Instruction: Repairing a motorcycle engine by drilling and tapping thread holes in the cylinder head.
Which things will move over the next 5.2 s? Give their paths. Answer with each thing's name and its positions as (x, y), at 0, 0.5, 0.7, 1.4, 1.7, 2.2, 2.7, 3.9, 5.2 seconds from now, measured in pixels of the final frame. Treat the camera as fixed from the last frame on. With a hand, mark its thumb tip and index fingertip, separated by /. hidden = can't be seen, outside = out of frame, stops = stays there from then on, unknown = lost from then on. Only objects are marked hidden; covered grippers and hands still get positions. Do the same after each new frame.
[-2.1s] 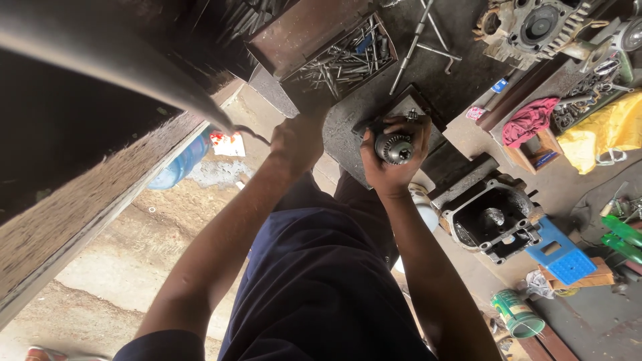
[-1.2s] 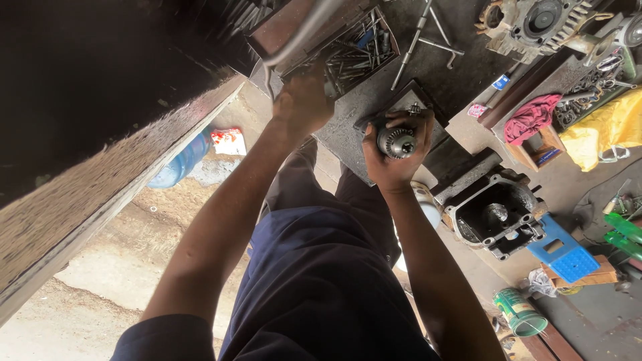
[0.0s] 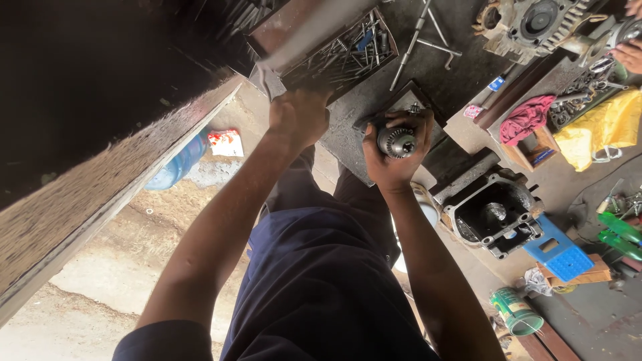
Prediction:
left hand: (324, 107)/(328, 93) (314, 90)/(317, 72) (315, 100)/(325, 88) (294, 103)/(300, 86) (317, 71)/(327, 55) (338, 82)/(335, 20) (338, 46)/(330, 31) (329, 58)/(332, 40) (320, 98)/(309, 41)

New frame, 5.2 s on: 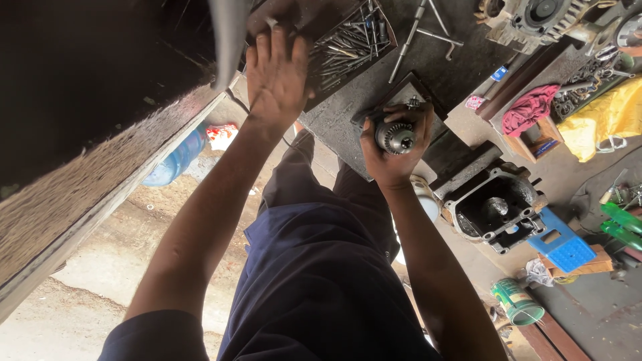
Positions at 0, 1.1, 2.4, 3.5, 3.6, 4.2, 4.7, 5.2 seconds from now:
left hand: (313, 94)/(299, 35) (299, 58)/(302, 34) (320, 74)/(324, 41) (344, 111)/(351, 66) (345, 107)/(352, 62) (320, 79)/(323, 69) (331, 65)/(335, 52) (314, 85)/(312, 67)

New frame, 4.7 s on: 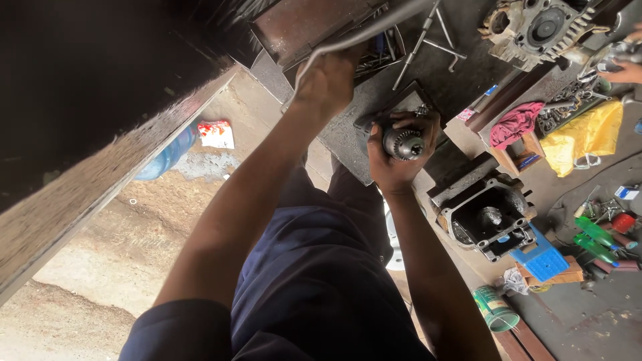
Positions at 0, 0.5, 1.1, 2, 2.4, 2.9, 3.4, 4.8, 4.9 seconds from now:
steel thread tap: hidden hidden hidden hidden hidden hidden (374, 64) (431, 162) (435, 163)
left hand: (344, 69)/(347, 55) (324, 87)/(323, 69) (311, 97)/(307, 98) (321, 70)/(314, 72) (320, 56)/(317, 53) (335, 68)/(327, 69) (357, 87)/(355, 81) (429, 186)/(430, 155) (432, 189)/(431, 153)
right hand: (375, 125)/(395, 123) (376, 126)/(396, 126) (378, 127)/(397, 125) (379, 126)/(399, 124) (379, 126)/(398, 122) (380, 126)/(399, 123) (383, 127)/(401, 124) (395, 144)/(394, 147) (398, 146)/(396, 149)

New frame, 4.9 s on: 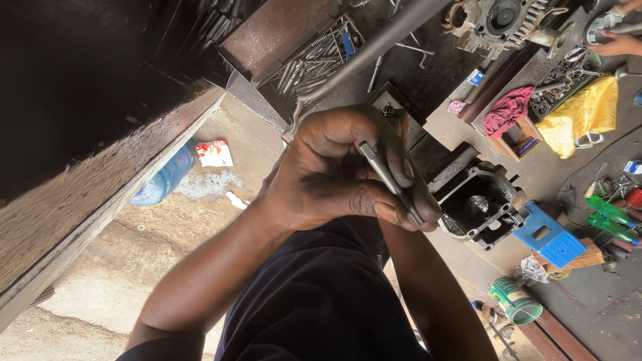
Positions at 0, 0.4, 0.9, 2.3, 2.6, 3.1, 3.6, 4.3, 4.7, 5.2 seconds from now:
steel thread tap: (390, 182) (394, 201) hidden hidden hidden hidden hidden hidden hidden hidden
left hand: (390, 207)/(387, 172) (396, 228)/(390, 195) (376, 94)/(376, 69) (290, 71)/(293, 59) (328, 87)/(334, 82) (319, 78)/(323, 72) (317, 70)/(305, 71) (325, 81)/(355, 67) (331, 78)/(349, 71) (336, 91)/(341, 78)
right hand: (386, 149)/(383, 152) (405, 138)/(390, 137) (358, 131)/(380, 122) (361, 130)/(380, 127) stops

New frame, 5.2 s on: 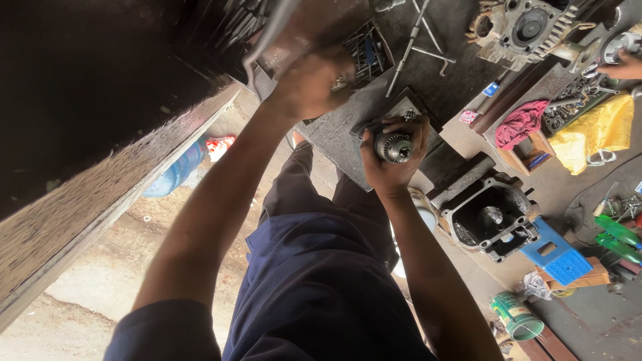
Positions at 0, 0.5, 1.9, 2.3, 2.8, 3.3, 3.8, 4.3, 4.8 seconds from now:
slim steel thread tap: hidden (366, 103) (400, 76) (384, 83) (370, 88) stops
left hand: (340, 95)/(346, 83) (355, 106)/(357, 75) (398, 101)/(401, 77) (379, 77)/(388, 67) (293, 101)/(291, 101) (308, 75)/(317, 47) (298, 68)/(316, 44) (314, 79)/(325, 45) (318, 80)/(337, 62)

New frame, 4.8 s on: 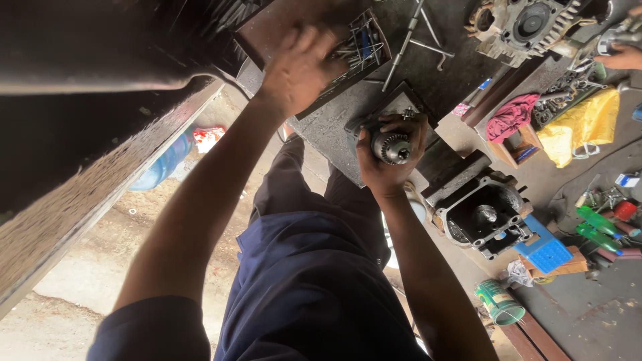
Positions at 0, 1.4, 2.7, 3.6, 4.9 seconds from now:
electric drill with keyed chuck: (391, 145) (390, 145) (390, 145) (389, 148) (382, 169)
left hand: (319, 76)/(339, 57) (337, 87)/(352, 87) (352, 85)/(357, 82) (334, 89)/(335, 88) (392, 156)/(398, 152)
right hand: (365, 130)/(385, 129) (366, 133)/(384, 130) (368, 133)/(384, 131) (367, 136)/(386, 132) (352, 168)/(393, 157)

